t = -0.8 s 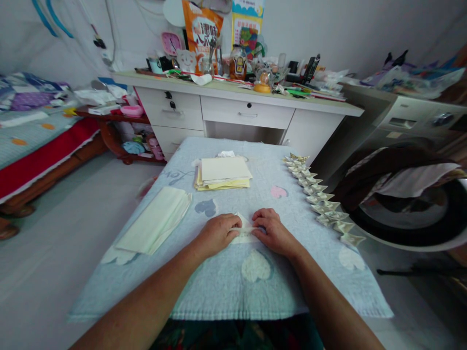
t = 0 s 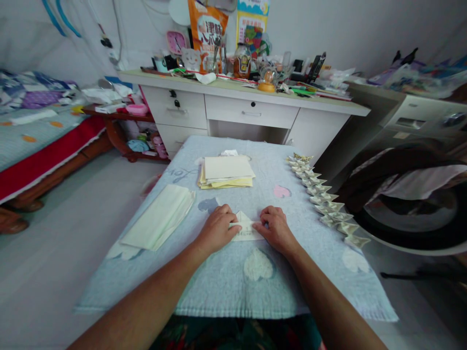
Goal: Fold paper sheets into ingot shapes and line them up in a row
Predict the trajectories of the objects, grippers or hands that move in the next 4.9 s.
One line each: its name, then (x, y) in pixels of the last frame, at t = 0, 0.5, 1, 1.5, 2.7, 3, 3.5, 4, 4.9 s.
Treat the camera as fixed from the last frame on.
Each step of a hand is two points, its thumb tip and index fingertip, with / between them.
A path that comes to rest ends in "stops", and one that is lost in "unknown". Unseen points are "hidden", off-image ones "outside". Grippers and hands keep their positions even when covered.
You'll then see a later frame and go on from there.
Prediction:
folded cream paper with printed text: (245, 227) (243, 227) (238, 227) (235, 228) (238, 229) (239, 229) (240, 228) (237, 228) (246, 212)
left hand: (240, 228)/(236, 227) (234, 228)/(228, 227) (235, 227)/(229, 227) (223, 228)/(220, 229) (223, 230)/(224, 217) (222, 231)/(223, 218) (221, 231)/(224, 219) (221, 230)/(225, 218) (246, 218)/(246, 209)
right hand: (254, 225)/(260, 229) (255, 224)/(261, 228) (244, 233)/(238, 234) (240, 241)/(234, 235) (249, 252)/(245, 236) (260, 249)/(253, 233) (265, 239)/(262, 235) (244, 230)/(250, 220) (247, 217)/(245, 211)

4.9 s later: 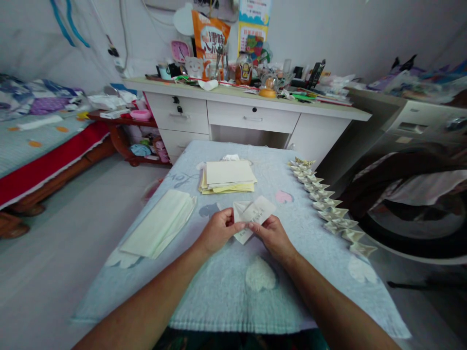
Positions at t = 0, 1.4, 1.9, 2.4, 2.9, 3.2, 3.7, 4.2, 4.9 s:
left hand: (249, 225)/(248, 216) (245, 231)/(243, 207) (237, 234)/(239, 236) (245, 234)/(247, 237) (244, 227)/(244, 232) (242, 225)/(240, 230) (238, 225)/(239, 228) (238, 227)/(239, 224) (237, 227)/(247, 220)
right hand: (249, 224)/(247, 217) (260, 226)/(254, 223) (259, 236)/(251, 229) (263, 233)/(259, 231) (264, 225)/(264, 227) (264, 222)/(265, 225) stops

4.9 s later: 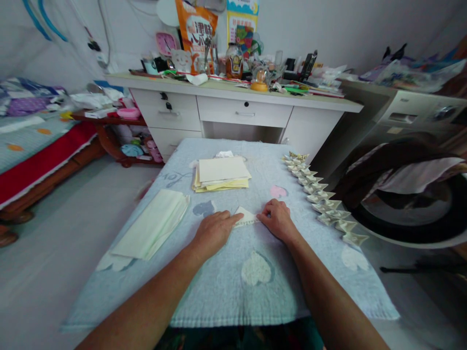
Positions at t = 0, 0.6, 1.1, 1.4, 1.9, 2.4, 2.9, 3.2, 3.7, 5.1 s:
left hand: (232, 224)/(242, 216) (230, 227)/(244, 223) (233, 227)/(242, 225) (229, 224)/(241, 213) (226, 224)/(236, 208) (228, 224)/(232, 225) (229, 226)/(229, 225) (225, 226)/(226, 226) (224, 227)/(226, 227) (221, 216)/(225, 216)
right hand: (259, 215)/(263, 219) (259, 214)/(262, 218) (247, 220)/(246, 223) (246, 221)/(246, 221) (239, 222)/(245, 220) (238, 223)/(245, 220) (246, 221)/(252, 217) (257, 219)/(263, 214) (267, 217)/(272, 211) (252, 214)/(250, 217)

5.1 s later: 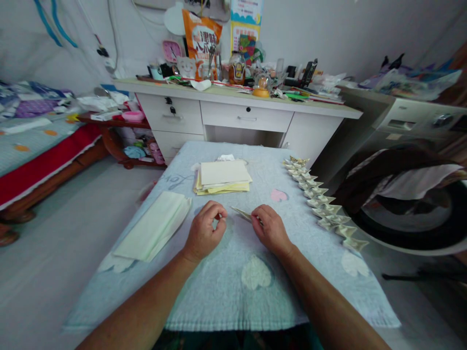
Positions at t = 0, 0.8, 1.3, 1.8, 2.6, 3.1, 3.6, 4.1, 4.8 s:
left hand: (222, 219)/(226, 219) (242, 231)/(244, 217) (238, 233)/(242, 210) (244, 231)/(241, 207) (242, 227)/(241, 208) (239, 224)/(241, 208) (239, 222)/(240, 207) (237, 221)/(238, 204) (240, 236)/(252, 226)
right hand: (253, 217)/(250, 220) (246, 226)/(250, 221) (246, 224)/(248, 220) (248, 221)/(251, 217) (247, 221)/(250, 215) (247, 222)/(251, 215) (247, 221)/(251, 215) (248, 220)/(250, 212) (249, 219)/(252, 207)

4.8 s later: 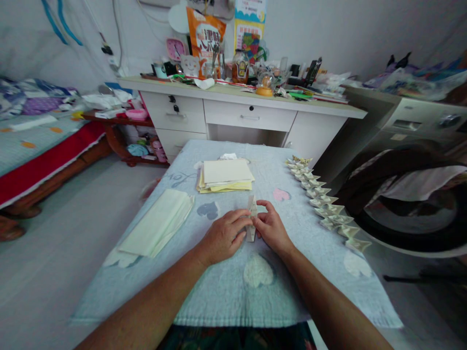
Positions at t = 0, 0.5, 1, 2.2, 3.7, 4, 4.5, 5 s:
folded cream paper with printed text: (251, 220) (249, 220) (242, 217) (245, 223) stops
left hand: (243, 234)/(255, 224) (243, 232)/(248, 234) (239, 229)/(246, 230) (245, 220)/(241, 222) stops
right hand: (252, 218)/(254, 206) (253, 216)/(256, 206) (256, 224)/(248, 208) (244, 231)/(250, 221) (250, 223)/(250, 225) stops

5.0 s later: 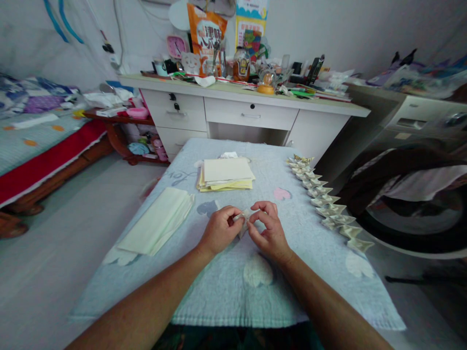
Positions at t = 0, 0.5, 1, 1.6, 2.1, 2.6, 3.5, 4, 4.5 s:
right hand: (250, 224)/(250, 225) (248, 228)/(247, 227) (249, 221)/(245, 223) (250, 221)/(248, 224) (248, 220)/(246, 221) (250, 220)/(249, 222) (252, 220)/(251, 222) (251, 220)/(251, 224) (261, 208)/(259, 203)

